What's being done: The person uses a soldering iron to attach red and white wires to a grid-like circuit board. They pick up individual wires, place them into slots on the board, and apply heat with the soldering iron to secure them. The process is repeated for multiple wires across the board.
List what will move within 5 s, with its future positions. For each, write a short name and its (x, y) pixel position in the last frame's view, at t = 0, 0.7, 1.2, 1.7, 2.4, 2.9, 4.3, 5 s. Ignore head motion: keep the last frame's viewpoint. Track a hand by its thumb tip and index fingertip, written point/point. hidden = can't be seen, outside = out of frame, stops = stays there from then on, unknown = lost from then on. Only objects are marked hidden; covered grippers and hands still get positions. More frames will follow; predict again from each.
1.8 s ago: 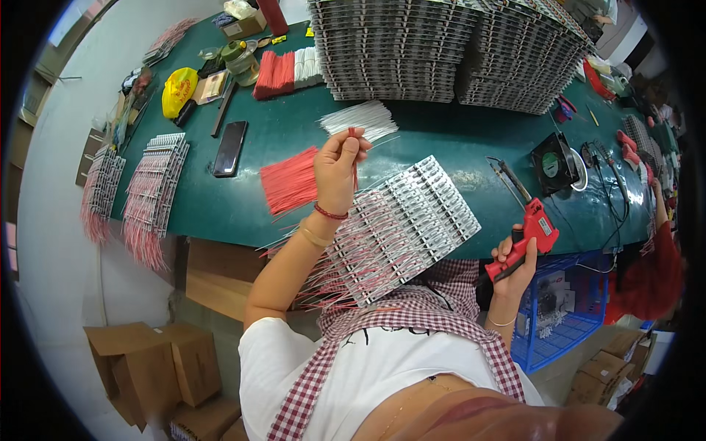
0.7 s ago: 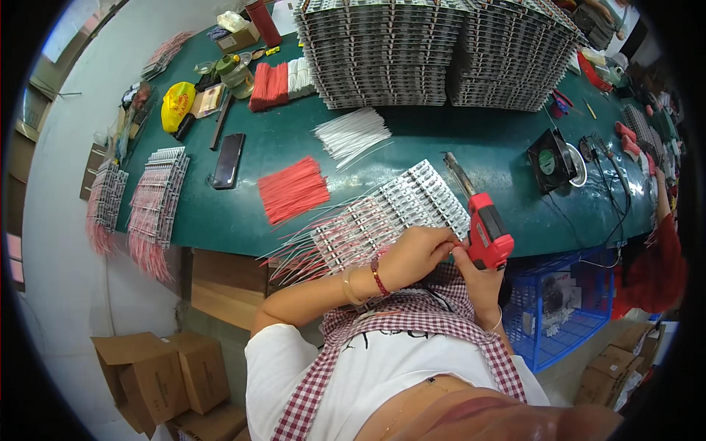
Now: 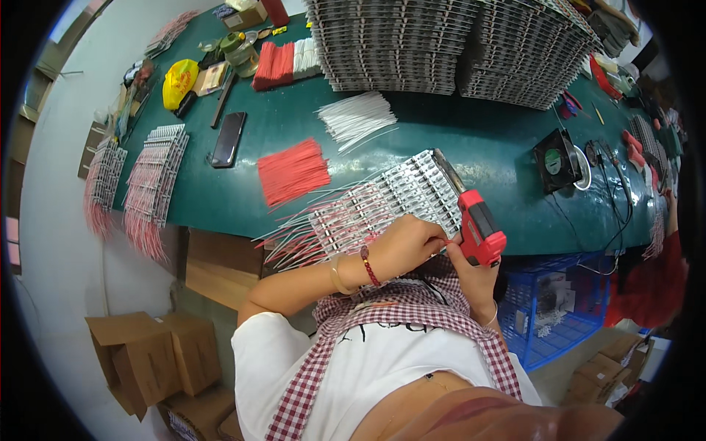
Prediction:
red soldering gun: (479, 223) (512, 223) (477, 206) (473, 216) (480, 218) (492, 225) (491, 241) (492, 243)
small bunch of red wires: (443, 243) (371, 204) (373, 185) (372, 187) (372, 188) (370, 184) (381, 194) (381, 198)
left hand: (440, 244)/(444, 238) (395, 205)/(399, 203) (396, 180)/(405, 173) (398, 181)/(403, 173) (398, 180)/(402, 173) (396, 179)/(402, 170) (403, 191)/(411, 180) (402, 194)/(410, 185)
right hand: (447, 247)/(456, 238) (481, 240)/(487, 219) (459, 223)/(464, 226) (454, 235)/(461, 231) (457, 236)/(465, 229) (469, 240)/(472, 228) (470, 258)/(474, 244) (465, 263)/(471, 250)

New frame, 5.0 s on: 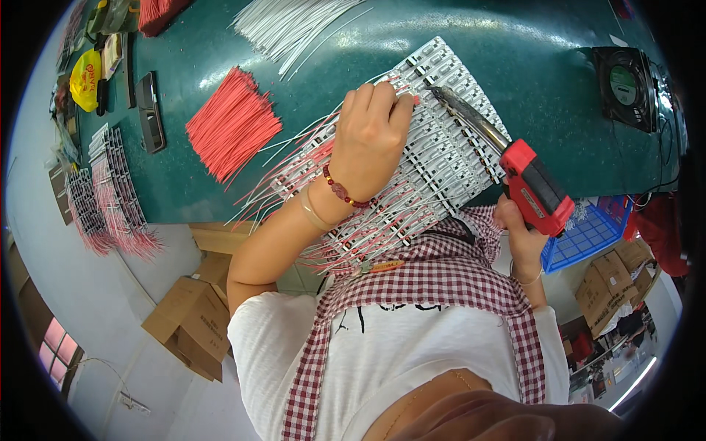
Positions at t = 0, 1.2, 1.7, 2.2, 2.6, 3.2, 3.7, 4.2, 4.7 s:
red soldering gun: (533, 182) (528, 187) (535, 193) (531, 199) (525, 200) (532, 200) (520, 197) (649, 246) (664, 212)
small bunch of red wires: (366, 126) (373, 134) (371, 136) (378, 139) (379, 139) (379, 138) (380, 136) (377, 133) (372, 136)
left hand: (400, 113)/(409, 99) (405, 126)/(419, 108) (405, 122)/(416, 110) (407, 128)/(424, 118) (410, 126)/(425, 118) (410, 126)/(423, 118) (410, 125)/(422, 118) (403, 123)/(411, 118) (399, 119)/(410, 112)
right hand: (495, 206)/(504, 187) (495, 210)/(503, 193) (500, 212)/(506, 194) (498, 218)/(503, 202) (494, 220)/(498, 204) (498, 221)/(502, 205) (491, 218)/(499, 198) (633, 237)/(637, 215) (651, 196)/(650, 187)

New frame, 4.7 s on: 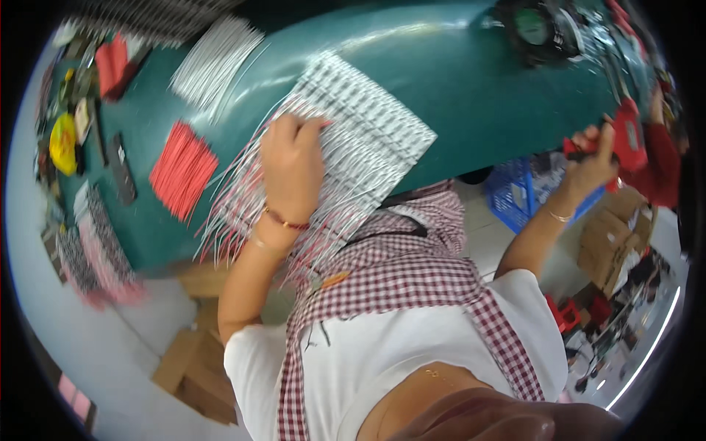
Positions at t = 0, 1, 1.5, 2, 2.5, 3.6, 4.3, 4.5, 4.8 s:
red soldering gun: (628, 135) (467, 181) (468, 182) (483, 183) (475, 186) (472, 188) (485, 193) (482, 196) (475, 197)
small bunch of red wires: (293, 151) (313, 156) (311, 157) (311, 156) (319, 162) (318, 160) (317, 159) (323, 165) (324, 165)
left hand: (314, 131)/(322, 122) (336, 144)/(345, 130) (338, 140)/(343, 131) (339, 142)/(338, 139) (345, 150)/(351, 138) (349, 148)/(347, 145) (346, 142)/(346, 141) (352, 157)/(355, 142) (353, 158)/(356, 144)
right hand: (606, 124)/(603, 117) (446, 204)/(444, 193) (445, 208)/(443, 192) (454, 210)/(451, 195) (449, 212)/(448, 199) (446, 213)/(445, 202) (455, 216)/(454, 200) (454, 219)/(454, 202) (449, 221)/(450, 204)

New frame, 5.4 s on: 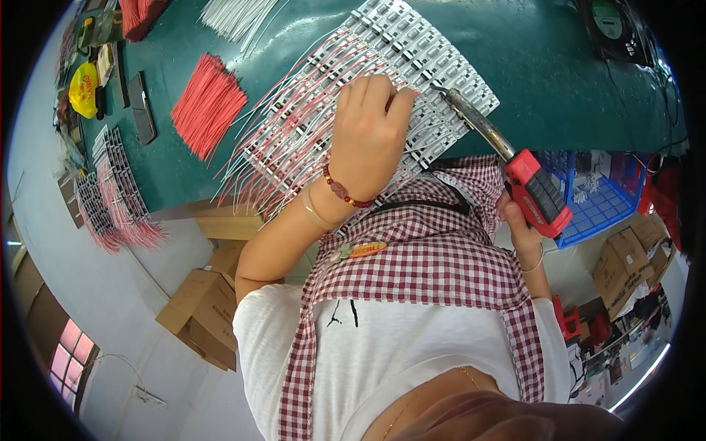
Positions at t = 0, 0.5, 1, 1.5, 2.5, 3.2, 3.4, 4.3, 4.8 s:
red soldering gun: (535, 190) (528, 192) (535, 199) (529, 203) (548, 192) (553, 192) (552, 194) (528, 200) (520, 205)
small bunch of red wires: (368, 116) (375, 122) (375, 121) (384, 123) hidden hidden hidden hidden hidden
few red wires: hidden hidden hidden hidden hidden (198, 100) (197, 101) (388, 128) (392, 129)
left hand: (405, 105)/(411, 98) (413, 109)/(417, 106) (411, 112)/(411, 110) (417, 115)/(417, 114) (234, 76)/(222, 71) (206, 85)/(200, 85) (206, 86)/(199, 86) (408, 124)/(418, 117) (411, 126)/(422, 118)
right hand: (500, 203)/(501, 188) (496, 208)/(498, 192) (500, 214)/(501, 199) (495, 216)/(498, 201) (516, 206)/(519, 174) (520, 209)/(522, 172) (520, 208)/(521, 172) (495, 213)/(495, 203) (489, 219)/(494, 205)

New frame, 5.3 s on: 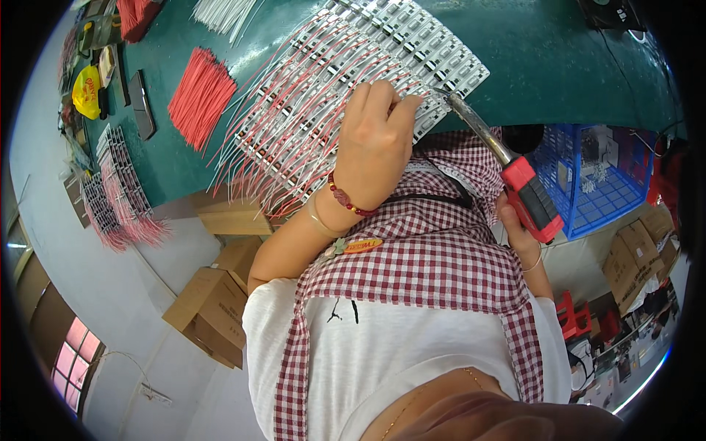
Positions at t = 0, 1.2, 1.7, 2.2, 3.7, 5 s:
red soldering gun: (529, 194) (541, 192) (539, 195) (531, 196) (534, 205) (569, 193)
grid circuit board with red and white wires: (354, 93) (354, 93) (354, 93) (354, 93) (354, 93) (341, 100)
few red wires: (388, 112) (330, 135) (401, 118) (402, 118) (411, 118) hidden
left hand: (409, 109)/(419, 101) (326, 139)/(326, 133) (420, 116)/(427, 108) (424, 111)/(427, 107) (429, 116)/(432, 113) (409, 108)/(405, 107)
right hand: (497, 209)/(499, 195) (507, 202)/(507, 191) (504, 211)/(505, 197) (503, 209)/(506, 194) (504, 212)/(507, 203) (537, 208)/(537, 177)

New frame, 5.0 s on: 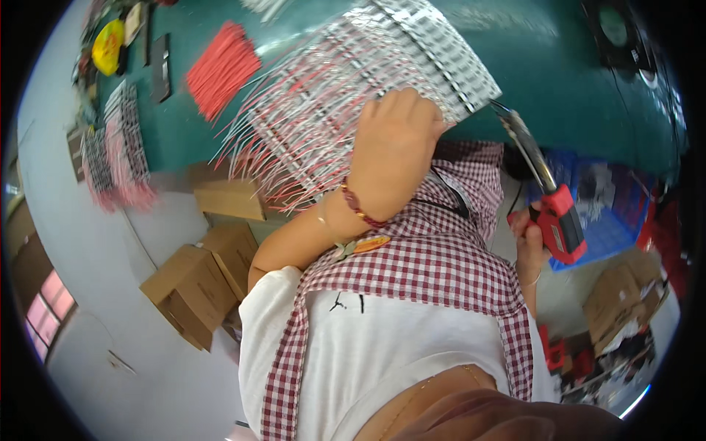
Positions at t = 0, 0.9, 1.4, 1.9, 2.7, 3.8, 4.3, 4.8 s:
red soldering gun: (560, 220) (608, 198) (632, 174) (630, 167) (632, 217) (600, 111) (600, 97) (600, 97)
grid circuit board with red and white wires: (364, 97) (333, 111) (72, 151) (119, 130) stops
left hand: (427, 116)/(423, 114) (347, 165)/(368, 119) (78, 172)/(68, 154) (116, 108)/(108, 115) unknown
right hand: (529, 230)/(532, 202) (583, 195)/(584, 166) (615, 176)/(610, 146) (613, 170)/(607, 139) (619, 216)/(620, 184) (594, 117)/(573, 95) (591, 105)/(569, 90) (591, 106)/(570, 90)

